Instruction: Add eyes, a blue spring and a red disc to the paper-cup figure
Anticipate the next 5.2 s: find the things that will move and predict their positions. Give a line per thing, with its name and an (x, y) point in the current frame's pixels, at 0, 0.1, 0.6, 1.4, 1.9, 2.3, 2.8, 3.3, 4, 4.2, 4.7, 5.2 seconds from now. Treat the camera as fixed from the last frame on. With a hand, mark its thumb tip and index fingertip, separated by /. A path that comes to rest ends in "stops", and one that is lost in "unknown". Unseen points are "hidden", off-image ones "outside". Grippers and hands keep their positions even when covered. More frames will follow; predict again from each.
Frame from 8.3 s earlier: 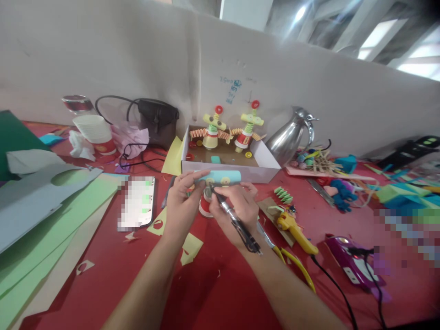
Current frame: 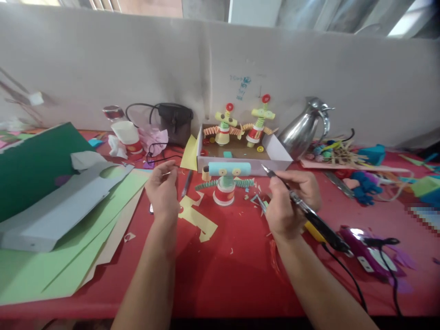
black marker pen: (306, 210) (316, 219) (251, 248) (164, 249) (134, 235) hidden hidden hidden (143, 241) stops
left hand: (176, 169)/(173, 162) (176, 166)/(176, 164) (174, 170)/(162, 159) (165, 262)/(165, 247) (141, 234)/(133, 229) (171, 224)/(165, 211) (156, 226)/(150, 217) (141, 199)/(139, 188) (160, 176)/(166, 172) (140, 196)/(153, 188) (149, 192)/(158, 179) (140, 206)/(155, 193)
right hand: (276, 177)/(276, 175) (281, 182)/(281, 180) (235, 220)/(228, 219) (227, 251)/(214, 235) (275, 270)/(265, 259) (274, 275)/(264, 265) (287, 270)/(282, 256) (287, 262)/(284, 244) (288, 266)/(285, 248) stops

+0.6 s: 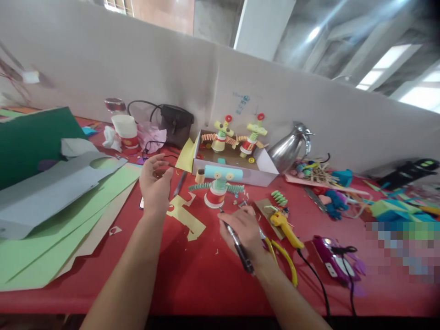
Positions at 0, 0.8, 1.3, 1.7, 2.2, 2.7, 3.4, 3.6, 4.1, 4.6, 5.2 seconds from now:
black marker pen: (237, 245) (156, 240) (123, 227) hidden hidden hidden (133, 233) stops
left hand: (172, 168)/(163, 156) (152, 256)/(154, 242) (129, 228)/(121, 223) (161, 221)/(156, 208) (145, 222)/(140, 212) (134, 193)/(134, 182) (156, 173)/(162, 170) (133, 190)/(146, 184) (142, 188)/(152, 177) (132, 200)/(148, 190) (150, 217)/(155, 204)
right hand: (224, 221)/(218, 219) (214, 249)/(204, 232) (255, 271)/(247, 261) (254, 276)/(246, 266) (266, 271)/(262, 258) (266, 266)/(265, 249) (267, 269)/(265, 253) (267, 269)/(265, 254) (267, 268)/(265, 254) (269, 268)/(267, 253) (197, 157)/(203, 158)

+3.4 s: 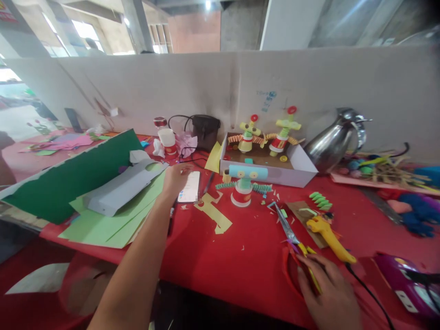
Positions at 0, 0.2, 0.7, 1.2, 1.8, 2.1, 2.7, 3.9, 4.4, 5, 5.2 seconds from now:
short yellow paper tube: (227, 177) (227, 177) (227, 177) (227, 177) (227, 177) (227, 177) (221, 176) (254, 222) (255, 221) (253, 221) (249, 219)
left hand: (190, 172)/(194, 169) (174, 185)/(183, 181) (180, 184)/(187, 175) (173, 193)/(184, 185) (186, 208)/(190, 198) (187, 207)/(192, 198) (189, 212)/(191, 191) (245, 229)/(240, 205) (250, 230)/(253, 205) (253, 227)/(254, 217) (254, 228)/(252, 220)
right hand: (299, 273)/(299, 256) (299, 273)/(298, 257) (299, 272)/(298, 257) (301, 272)/(300, 256) (221, 155)/(227, 156) unknown

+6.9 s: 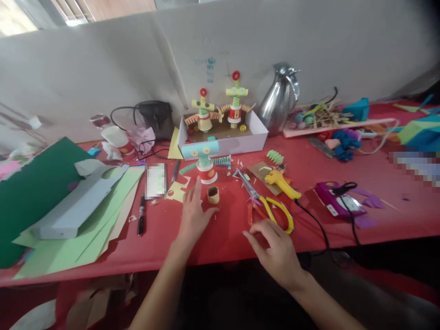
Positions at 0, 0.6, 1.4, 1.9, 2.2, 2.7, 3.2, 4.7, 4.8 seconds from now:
blue paper spring: hidden hidden hidden hidden hidden hidden (230, 167) (194, 136) (194, 136)
left hand: (214, 206)/(201, 178) (190, 210)/(181, 198) unknown
right hand: (248, 233)/(249, 235) (266, 227)/(262, 212) (262, 228)/(258, 217) (262, 230)/(254, 219) (274, 221)/(267, 219) (234, 162)/(233, 161) (229, 162)/(229, 157) (193, 130)/(194, 125) (194, 132)/(195, 127)

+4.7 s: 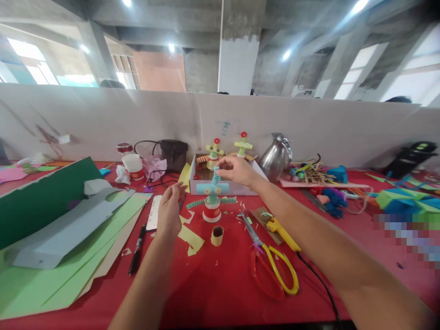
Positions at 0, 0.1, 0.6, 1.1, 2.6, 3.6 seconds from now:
blue paper spring: (215, 177) (215, 177) (212, 179) (212, 179) (214, 264) (195, 255)
left hand: (177, 182)/(182, 183) (178, 187)/(183, 188) (183, 195)/(188, 194) (181, 195)/(186, 192) (211, 272)/(212, 261) (191, 264)/(187, 250)
right hand: (216, 173)/(216, 169) (215, 174)/(216, 170) (212, 176)/(210, 172) (215, 176)/(212, 171) (230, 269)/(227, 249) (212, 271)/(210, 246)

